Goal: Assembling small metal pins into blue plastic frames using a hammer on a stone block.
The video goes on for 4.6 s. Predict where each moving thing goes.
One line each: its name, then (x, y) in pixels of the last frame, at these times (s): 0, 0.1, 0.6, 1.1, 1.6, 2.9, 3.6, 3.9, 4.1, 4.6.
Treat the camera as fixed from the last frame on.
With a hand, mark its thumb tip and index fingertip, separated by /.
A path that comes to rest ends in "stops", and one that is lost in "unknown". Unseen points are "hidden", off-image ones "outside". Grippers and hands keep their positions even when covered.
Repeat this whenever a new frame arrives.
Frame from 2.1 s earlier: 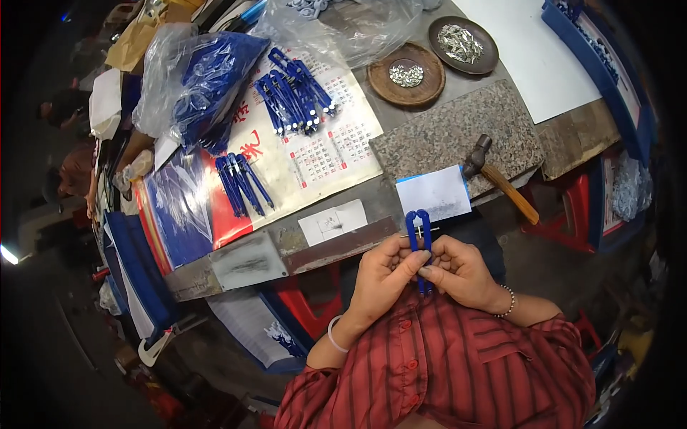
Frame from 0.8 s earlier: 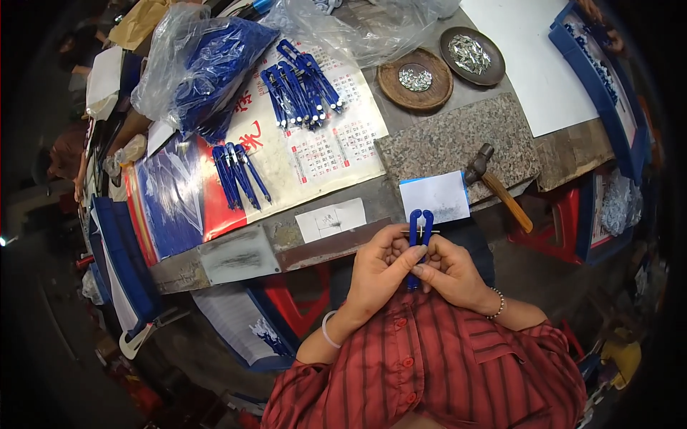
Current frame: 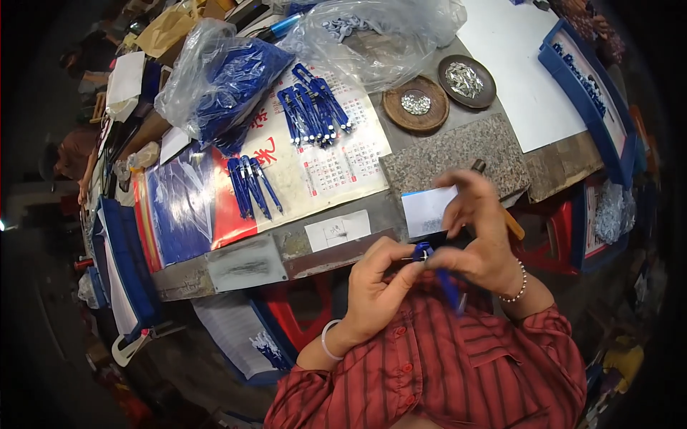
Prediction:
blue plastic compass frame: (432, 263) (414, 258) (420, 252) (432, 248) (437, 251) stops
left hand: (418, 267)/(418, 254) (406, 262)/(404, 248) (415, 258)/(419, 249) (431, 254)/(432, 246) (435, 258)/(436, 247) (431, 258)/(433, 251) (432, 256)/(432, 245) (434, 254)/(435, 246) (436, 252)/(436, 245) (439, 252)/(438, 253)
right hand: (426, 261)/(447, 180) (408, 281)/(414, 219) (421, 268)/(420, 262) (433, 263)/(429, 257) (440, 262)/(436, 260) (439, 261)/(441, 261) (440, 258)/(441, 258) (440, 258)/(445, 259) stops

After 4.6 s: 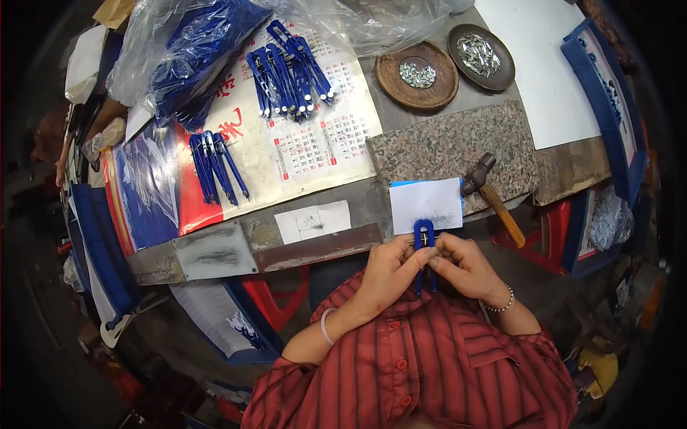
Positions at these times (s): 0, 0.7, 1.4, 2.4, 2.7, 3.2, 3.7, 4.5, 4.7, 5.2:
right hand: (431, 261)/(437, 259) (427, 263)/(432, 263) (426, 262)/(434, 263) (427, 261)/(437, 263) (423, 262)/(433, 264) (426, 266)/(436, 265) (457, 94)/(456, 88) (415, 66)/(419, 56) (427, 57)/(433, 55) (436, 51)/(424, 47)

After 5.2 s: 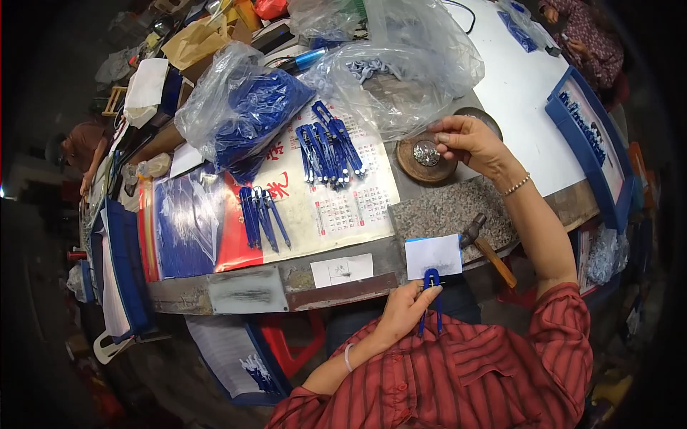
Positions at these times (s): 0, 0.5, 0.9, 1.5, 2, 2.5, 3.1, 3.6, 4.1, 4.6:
wooden-handled hammer: (486, 250) (486, 250) (486, 250) (486, 250) (486, 250) (486, 250) (486, 250) (491, 260) (459, 287) (458, 285)
small metal fastener: (436, 137) (457, 178) (457, 206) hidden hidden hidden hidden hidden hidden hidden
right hand: (440, 135)/(432, 131) (460, 177)/(457, 181) (462, 202)/(462, 209) (442, 275)/(445, 269) (439, 277)/(439, 267) (440, 276)/(441, 267) (463, 273)/(461, 256) (492, 284)/(497, 261) (464, 312)/(464, 285) (463, 301)/(466, 282)

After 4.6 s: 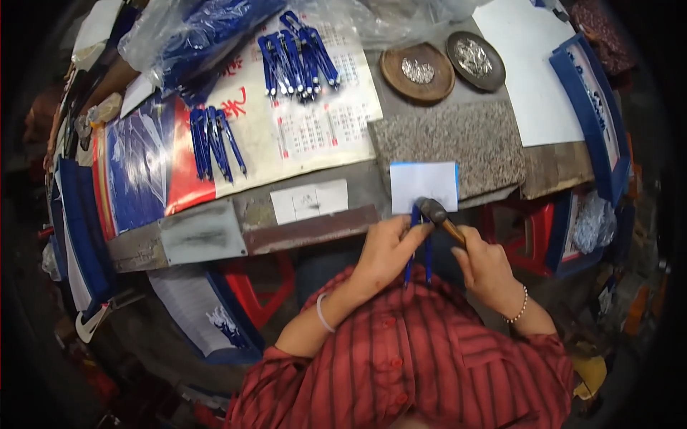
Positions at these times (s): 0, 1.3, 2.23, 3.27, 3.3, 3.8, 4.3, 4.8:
blue plastic compass frame: (419, 245) (394, 218) (384, 192) (344, 228) (344, 228) (360, 224) (358, 232) (353, 214)
wooden-handled hammer: (449, 226) (487, 180) stops
left hand: (426, 224)/(413, 240) (387, 242)/(387, 224) (377, 210)/(372, 206) (334, 235)/(360, 221) (335, 235)/(361, 221) (355, 229)/(355, 222) (356, 212)/(361, 222) (355, 200)/(360, 212)
right hand: (455, 246)/(459, 224) (399, 248)/(395, 238) (388, 215)/(383, 206) (362, 256)/(370, 253) (364, 255)/(371, 254) (378, 234)/(365, 239) (369, 256)/(366, 260) (364, 241)/(364, 246)

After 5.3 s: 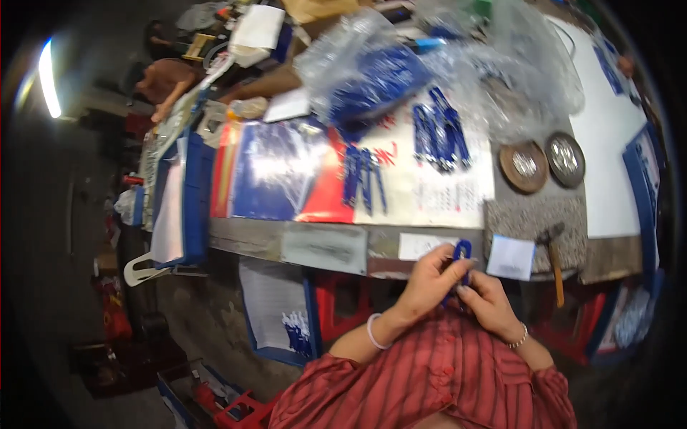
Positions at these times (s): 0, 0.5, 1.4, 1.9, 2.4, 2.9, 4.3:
blue plastic compass frame: (458, 268) (462, 277) (470, 266) (445, 263) (350, 198) (339, 177) (338, 174)
left hand: (467, 262)/(466, 265) (457, 287)/(460, 277) (464, 270)/(465, 268) (438, 273)/(441, 266) (350, 199)/(351, 199) (337, 174)/(340, 180) (400, 409)/(428, 393)
right hand: (460, 289)/(458, 294) (463, 294)/(457, 295) (469, 282)/(465, 287) (443, 283)/(439, 280) (442, 294)/(438, 287) (445, 296)/(442, 289) (453, 305)/(449, 295)

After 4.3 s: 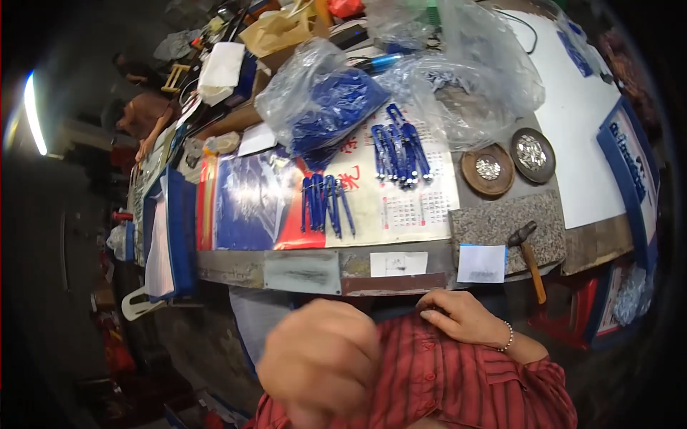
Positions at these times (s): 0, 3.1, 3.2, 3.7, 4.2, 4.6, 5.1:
blue plastic compass frame: (408, 137) (415, 140) (416, 139) (417, 139) (454, 227) (467, 274) (452, 291)
left hand: (316, 409)/(361, 401) outside outside outside outside (432, 321)/(435, 294) (450, 305)/(454, 287)
right hand: (426, 315)/(422, 307) (406, 112)/(404, 103) (408, 108)/(405, 98) (426, 135)/(417, 115) (463, 236)/(454, 212) (469, 282)/(467, 261) (455, 295)/(454, 275)

